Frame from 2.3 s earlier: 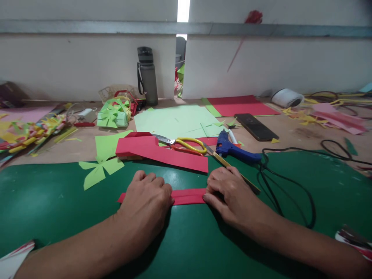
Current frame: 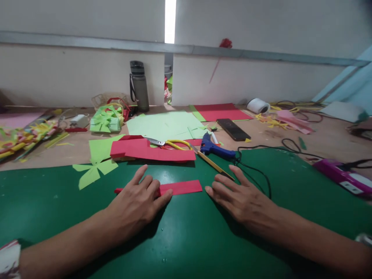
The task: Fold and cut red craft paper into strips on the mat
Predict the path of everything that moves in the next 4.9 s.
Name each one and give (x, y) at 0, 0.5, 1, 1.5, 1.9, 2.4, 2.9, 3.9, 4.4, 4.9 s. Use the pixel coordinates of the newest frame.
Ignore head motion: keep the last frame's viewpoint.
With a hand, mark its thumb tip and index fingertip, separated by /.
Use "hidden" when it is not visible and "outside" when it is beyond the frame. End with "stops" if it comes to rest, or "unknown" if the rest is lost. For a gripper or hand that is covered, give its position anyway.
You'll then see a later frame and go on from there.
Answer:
narrow folded red paper strip: (165, 189) (167, 191) (160, 190) (150, 191) (146, 191) (145, 191) (146, 191) (153, 190) stops
left hand: (159, 199)/(171, 193) (155, 189)/(161, 186) (150, 189)/(152, 193) (132, 192)/(124, 205) (124, 192)/(114, 204) (120, 191)/(110, 202) (118, 192)/(110, 202) (121, 195)/(143, 184) (133, 200)/(153, 196) (86, 210)/(116, 201)
right hand: (222, 198)/(208, 192) (181, 184)/(177, 190) (163, 190)/(168, 193) (162, 186)/(169, 193) (162, 186)/(168, 193) (163, 186)/(169, 192) (163, 186)/(170, 192) (165, 186)/(166, 189) stops

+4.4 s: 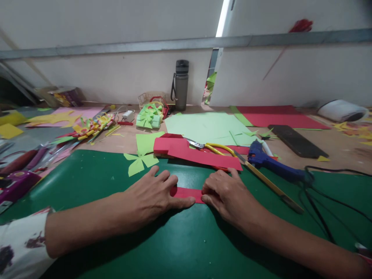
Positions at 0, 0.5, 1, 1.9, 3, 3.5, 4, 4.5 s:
narrow folded red paper strip: (195, 195) (192, 195) (203, 199) (215, 201) (213, 199) (214, 200) (216, 201) (212, 201)
left hand: (173, 200)/(193, 202) (133, 197)/(157, 196) (197, 219)/(202, 213) (207, 208)/(207, 210) (201, 191)/(191, 200) (201, 191)/(193, 201) (198, 191)/(196, 204) (198, 196)/(196, 211)
right hand: (204, 195)/(208, 199) (205, 193)/(208, 198) (211, 196)/(213, 199) (242, 209)/(235, 213) (240, 195)/(249, 208) (239, 196)/(248, 208) (243, 198)/(250, 208) (246, 204)/(252, 214)

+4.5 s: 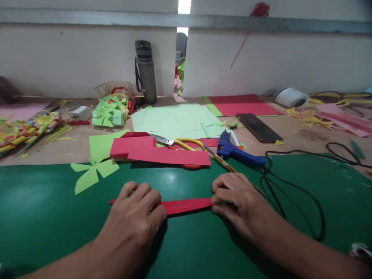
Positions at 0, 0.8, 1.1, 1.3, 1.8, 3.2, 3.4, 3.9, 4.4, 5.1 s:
left hand: (159, 205)/(160, 222) (164, 200)/(155, 215) (164, 197)/(155, 210) (165, 198)/(155, 208) (163, 199)/(158, 210) (162, 200)/(154, 214) (164, 199)/(156, 213) (158, 202)/(156, 214) (168, 210)/(190, 202) (159, 208)/(169, 210)
right hand: (213, 200)/(218, 212) (210, 197)/(218, 210) (210, 196)/(217, 209) (209, 195)/(218, 208) (211, 196)/(218, 207) (211, 195)/(218, 208) (211, 194)/(219, 208) (212, 195)/(220, 207) (205, 205)/(192, 202) (229, 211)/(219, 203)

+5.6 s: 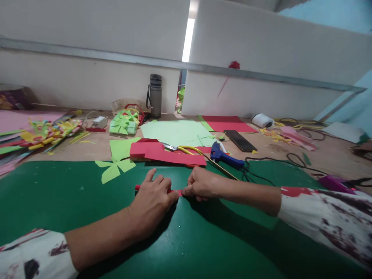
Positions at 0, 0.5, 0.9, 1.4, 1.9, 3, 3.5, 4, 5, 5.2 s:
narrow folded red paper strip: (180, 192) (182, 193) (180, 192) (179, 192) (181, 193) (172, 195) (167, 195) stops
left hand: (172, 194)/(176, 197) (170, 192)/(176, 197) (172, 193)/(176, 198) (171, 193)/(174, 198) (171, 192)/(175, 197) (152, 194)/(149, 201) (150, 195)/(148, 207) (146, 198)/(144, 207) (139, 193)/(135, 203) (140, 194)/(139, 197)
right hand: (183, 194)/(192, 198) (203, 194)/(215, 197) (197, 186)/(208, 193) (185, 184)/(189, 189) (193, 191)/(201, 190) (181, 194)/(178, 193) (177, 191)/(175, 196) (172, 192)/(175, 199) (172, 187)/(176, 195) (172, 187)/(175, 194)

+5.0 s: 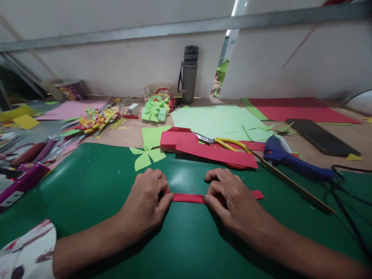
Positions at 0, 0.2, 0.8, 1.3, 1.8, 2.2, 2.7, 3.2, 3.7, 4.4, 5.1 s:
narrow folded red paper strip: (199, 199) (198, 199) (201, 200) (203, 200) (209, 191) (208, 190) (204, 188) (204, 186) (200, 184) (205, 186) (217, 181)
left hand: (170, 191)/(165, 200) (170, 192)/(170, 195) (175, 201)/(195, 200) (185, 230)/(197, 199) (200, 229)/(197, 189) (213, 249)/(207, 191) (175, 184)/(171, 184) (206, 189)/(186, 188) (183, 180)/(166, 179) (199, 192)/(191, 185) (204, 185)/(206, 191)
right hand: (208, 192)/(214, 203) (208, 192)/(212, 201) (208, 194)/(209, 194) (210, 195)/(207, 191) (223, 199)/(223, 202) (224, 204)/(218, 199) (224, 199)/(218, 197) (216, 201)/(210, 198) (218, 201)/(211, 198) (225, 198)/(215, 196) (232, 186)/(226, 194)

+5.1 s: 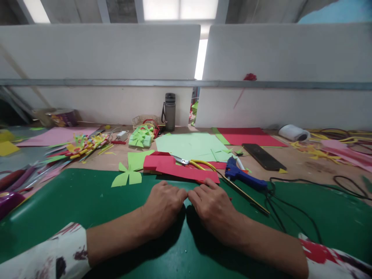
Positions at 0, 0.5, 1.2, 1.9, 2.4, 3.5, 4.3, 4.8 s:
narrow folded red paper strip: (187, 195) (186, 183) (191, 193) (190, 191) stops
wide red paper strip: (187, 173) (187, 173) (187, 173) (187, 173) (187, 173) (189, 173) (186, 200) (192, 203)
left hand: (177, 198)/(179, 205) (155, 184)/(161, 191) (173, 191)/(177, 198) (174, 186)/(174, 183) (156, 188)/(159, 196) (164, 173)/(165, 172) (160, 196)/(167, 194) (168, 191)/(165, 198)
right hand: (195, 196)/(193, 204) (214, 182)/(208, 189) (206, 192)/(201, 199) (209, 196)/(202, 202) (212, 196)/(205, 201) (206, 195)/(203, 202) (203, 201)/(194, 183) (205, 199)/(201, 203)

